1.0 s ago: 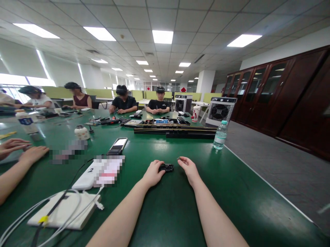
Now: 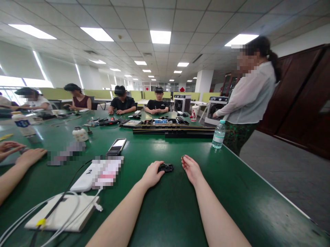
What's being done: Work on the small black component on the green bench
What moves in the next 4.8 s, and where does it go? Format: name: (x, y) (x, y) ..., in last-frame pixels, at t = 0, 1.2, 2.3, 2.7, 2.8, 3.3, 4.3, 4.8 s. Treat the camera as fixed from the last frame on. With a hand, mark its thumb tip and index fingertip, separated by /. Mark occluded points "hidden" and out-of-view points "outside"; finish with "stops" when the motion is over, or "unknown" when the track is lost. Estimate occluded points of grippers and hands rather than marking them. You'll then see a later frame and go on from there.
right hand: (183, 157)/(185, 156) (170, 166)/(169, 161) (171, 172)/(169, 165) (171, 172)/(169, 165) (171, 172)/(169, 165) (170, 173)/(169, 164) (170, 173)/(168, 169) (170, 166)/(170, 163)

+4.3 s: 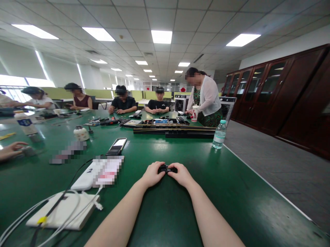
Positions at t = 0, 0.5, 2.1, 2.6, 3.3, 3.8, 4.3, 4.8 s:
right hand: (169, 173)/(168, 168) (170, 166)/(170, 163) (183, 157)/(184, 157) (182, 157)/(185, 157) (178, 157)/(180, 155) (170, 165)/(170, 161) (169, 173)/(167, 169) (172, 174)/(168, 165)

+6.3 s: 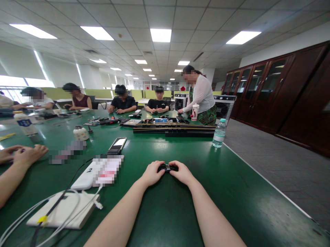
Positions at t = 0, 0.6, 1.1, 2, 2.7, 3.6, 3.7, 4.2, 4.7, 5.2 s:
right hand: (172, 172)/(168, 165) (171, 172)/(168, 165) (169, 173)/(167, 167) (169, 173)/(167, 168) (169, 170)/(168, 166) (173, 162)/(174, 159) (174, 161)/(175, 158) (180, 156)/(180, 155) stops

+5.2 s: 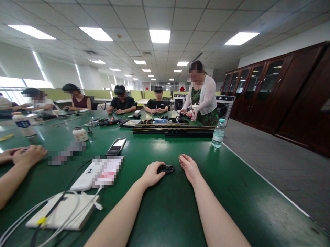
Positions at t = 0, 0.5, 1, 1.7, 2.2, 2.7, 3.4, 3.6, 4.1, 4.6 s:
right hand: (180, 156)/(182, 155) (174, 159)/(174, 156) (170, 165)/(169, 161) (170, 167)/(168, 163) (169, 168)/(168, 163) (169, 168)/(168, 163) (169, 170)/(167, 166) (169, 171)/(167, 167) (170, 174)/(167, 168) (171, 174)/(168, 166)

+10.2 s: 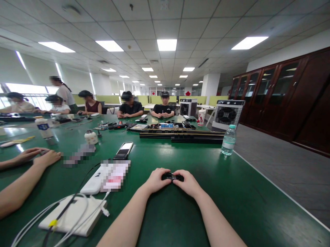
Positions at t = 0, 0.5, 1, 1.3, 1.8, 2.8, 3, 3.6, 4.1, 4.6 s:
right hand: (175, 181)/(173, 176) (175, 181)/(173, 176) (176, 181)/(173, 176) (176, 181)/(173, 176) (176, 181)/(173, 176) (176, 181)/(173, 177) (176, 181)/(173, 176) (175, 180)/(173, 176) (181, 168)/(181, 166) (187, 166)/(187, 164)

